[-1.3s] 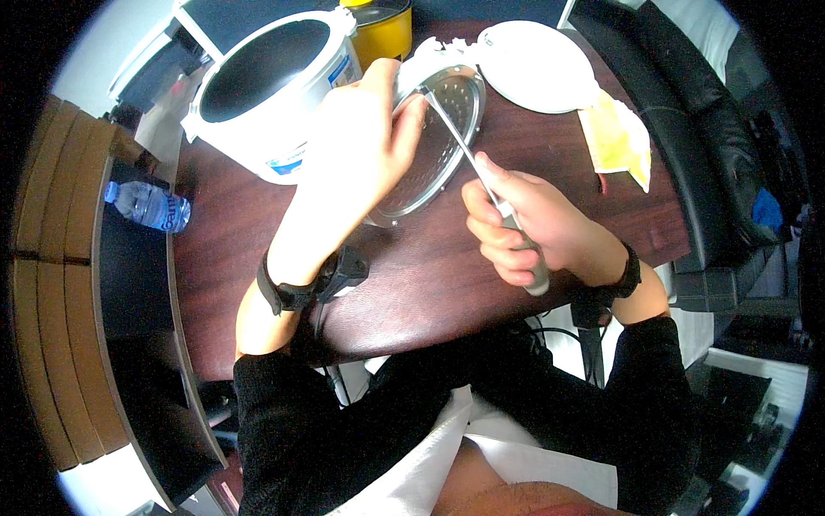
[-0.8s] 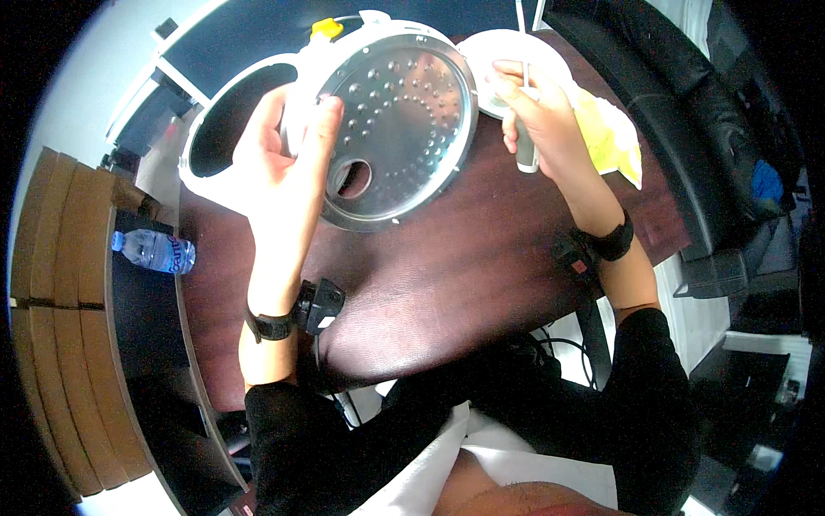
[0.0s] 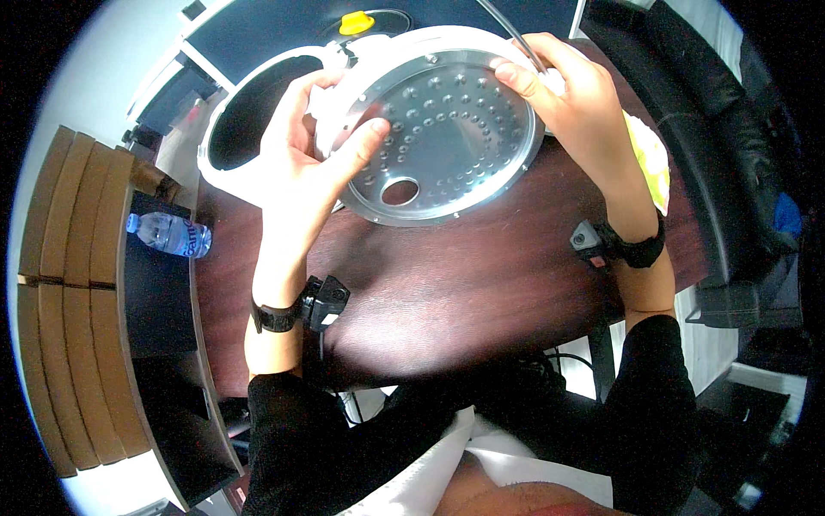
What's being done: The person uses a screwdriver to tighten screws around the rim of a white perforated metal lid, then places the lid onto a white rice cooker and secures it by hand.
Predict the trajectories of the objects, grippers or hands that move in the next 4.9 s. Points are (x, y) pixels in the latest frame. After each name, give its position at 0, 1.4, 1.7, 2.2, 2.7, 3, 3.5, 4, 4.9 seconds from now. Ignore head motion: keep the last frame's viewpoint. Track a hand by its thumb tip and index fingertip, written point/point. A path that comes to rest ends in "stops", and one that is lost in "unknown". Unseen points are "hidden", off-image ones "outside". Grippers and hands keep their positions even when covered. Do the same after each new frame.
white lid with perforated metal plate: (436, 129) (413, 175) (408, 175) (397, 174) stops
screwdriver with gray and white handle: (539, 67) (497, 116) (519, 124) (518, 163) (526, 166) (502, 213) (514, 200) (493, 218) (491, 227)
left hand: (386, 122)/(351, 77) (406, 152)/(384, 125) (407, 141)/(381, 116) (398, 142)/(370, 119) (401, 141)/(372, 110) (406, 137)/(376, 112) (404, 136)/(372, 103) (399, 129)/(371, 107) (404, 134)/(377, 111)
right hand: (495, 74)/(503, 55) (473, 130)/(484, 103) (521, 149)/(507, 107) (523, 187)/(505, 151) (539, 198)/(518, 153) (504, 231)/(474, 223) (509, 222)/(494, 183) (504, 203)/(456, 213) (504, 209)/(452, 227)

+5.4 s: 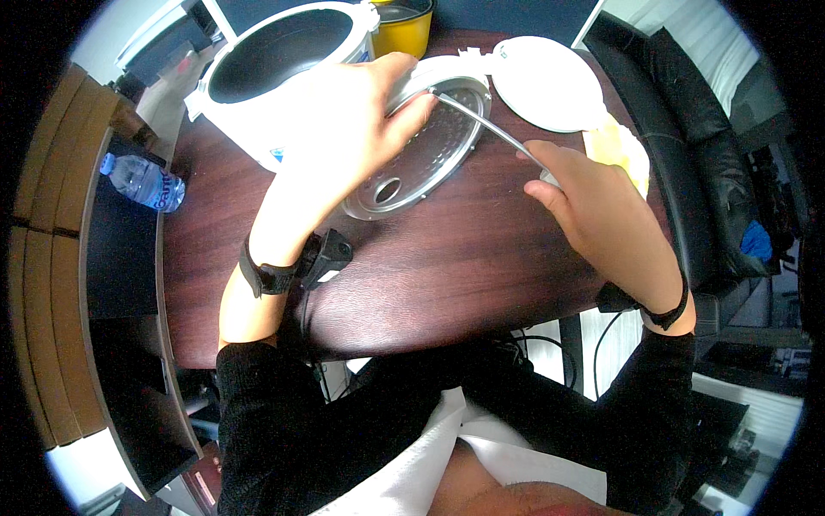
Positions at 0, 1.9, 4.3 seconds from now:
screwdriver with gray and white handle: (535, 161) (535, 175) (511, 200)
right hand: (535, 185)/(530, 150) (524, 194)/(515, 179) (513, 175)/(498, 211)

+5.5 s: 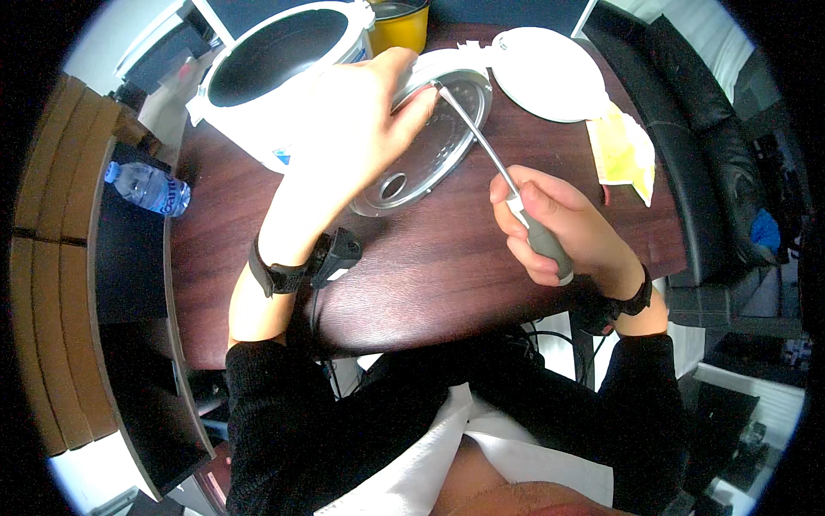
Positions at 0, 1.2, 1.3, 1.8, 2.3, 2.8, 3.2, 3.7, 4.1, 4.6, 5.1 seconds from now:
white lid with perforated metal plate: (420, 133) (416, 134) (417, 133) (423, 130) (453, 121) (460, 121) (461, 119) (465, 122) (455, 125) (436, 119) (427, 125)
screwdriver with gray and white handle: (514, 190) (495, 190) (496, 189) (580, 97) (554, 100) (566, 101) (571, 100) (579, 86) (529, 72) (562, 109) (549, 144)
left hand: (433, 90)/(409, 64) (425, 86)/(396, 78) (425, 86)/(397, 74) (440, 91)/(405, 69) (426, 75)/(404, 63) (437, 90)/(419, 73) (434, 92)/(411, 78) (458, 118)/(426, 92) (450, 116)/(422, 87) (438, 102)/(407, 80) (428, 100)/(402, 77)
right hand: (517, 188)/(492, 202) (520, 169)/(467, 189) (515, 172)/(462, 192) (573, 103)/(542, 85) (539, 106)/(527, 103) (543, 104)/(539, 99) (545, 104)/(544, 96) (532, 105)/(550, 85) (499, 101)/(517, 75) (571, 139)/(567, 107) (564, 166)/(554, 135)

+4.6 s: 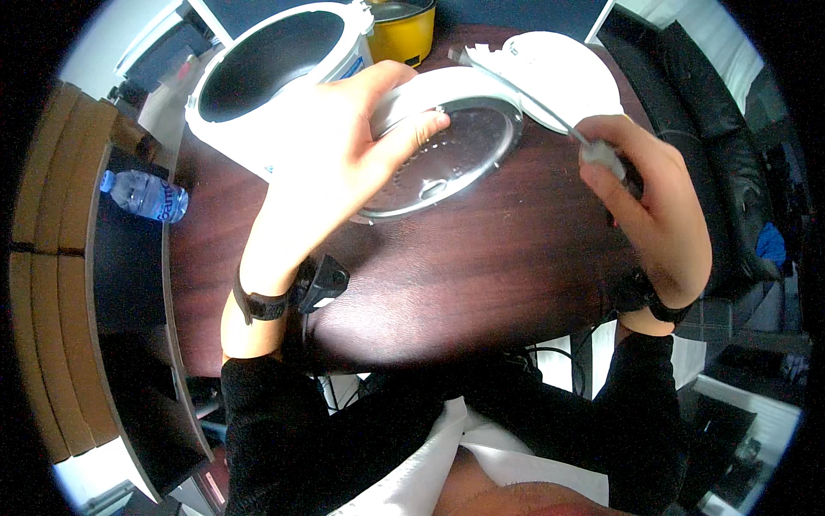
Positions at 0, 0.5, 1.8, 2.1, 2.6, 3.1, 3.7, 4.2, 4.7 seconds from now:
white lid with perforated metal plate: (436, 141) (426, 146) (421, 145) (424, 143) (422, 146) (418, 145) (424, 148) stops
screwdriver with gray and white handle: (575, 134) (558, 171) (509, 217) (537, 187) (510, 221) (525, 191) (545, 183) (524, 216) (551, 192)
left hand: (438, 123)/(405, 95) (427, 120)/(400, 91) (424, 111)/(402, 76) (427, 110)/(403, 77) (429, 110)/(404, 82) (436, 105)/(400, 85) (442, 105)/(410, 82) (444, 107)/(408, 86) (442, 108)/(411, 76)
right hand: (583, 169)/(580, 132) (573, 196)/(564, 161) (527, 209)/(481, 216) (533, 204)/(536, 187) (526, 213)/(485, 227) (531, 202)/(508, 206) (543, 204)/(538, 182) (546, 199)/(493, 220) (549, 211)/(539, 194)

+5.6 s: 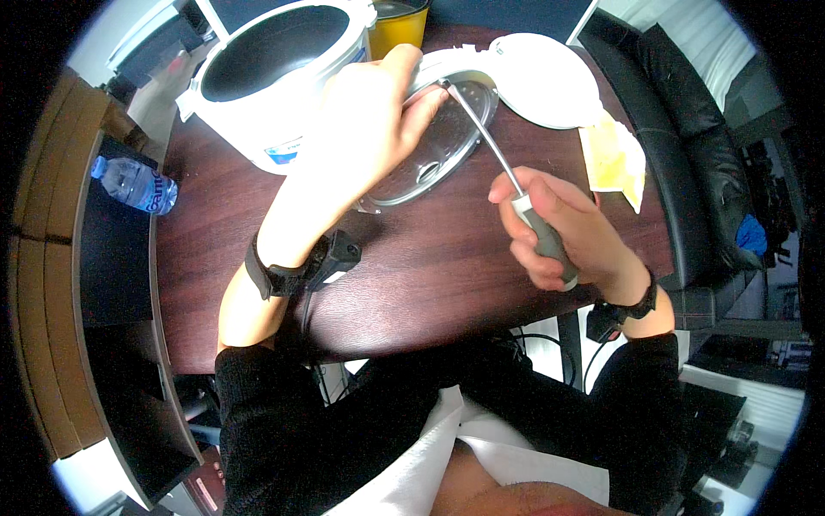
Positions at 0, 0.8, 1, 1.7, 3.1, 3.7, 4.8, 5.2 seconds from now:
screwdriver with gray and white handle: (518, 188) (545, 157) (523, 177) (533, 169) (532, 178) (511, 185) (496, 189) (518, 180)
right hand: (532, 178)/(492, 202) (539, 174)/(533, 151) (524, 179)/(498, 188) (527, 184)/(537, 170) (528, 186)/(524, 199) (509, 204)/(492, 193) (497, 195)/(487, 229) (514, 199)/(522, 216)

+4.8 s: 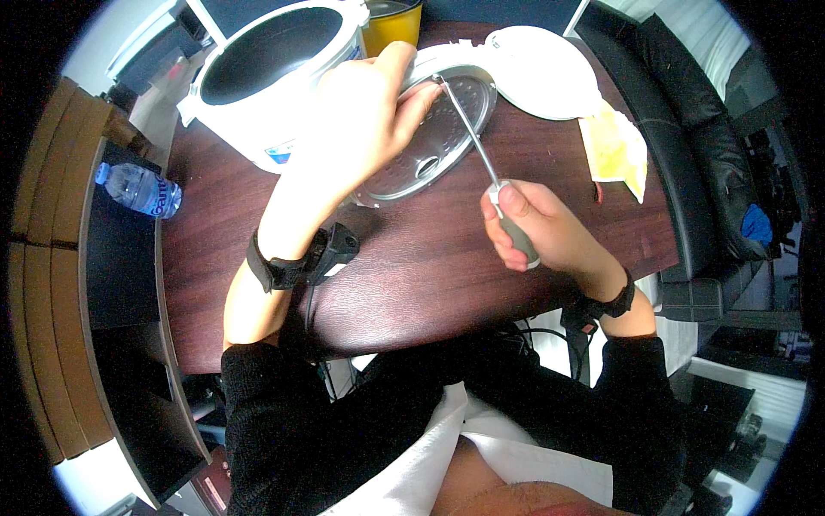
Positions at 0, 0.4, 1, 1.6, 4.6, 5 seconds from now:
screwdriver with gray and white handle: (495, 181) (517, 171) (529, 159) (494, 189) (526, 103) (525, 102)
right hand: (496, 186)/(487, 220) (514, 190)/(522, 207) (524, 179)/(543, 189) (508, 175)/(481, 228) (498, 116)/(500, 127) (498, 115)/(498, 126)

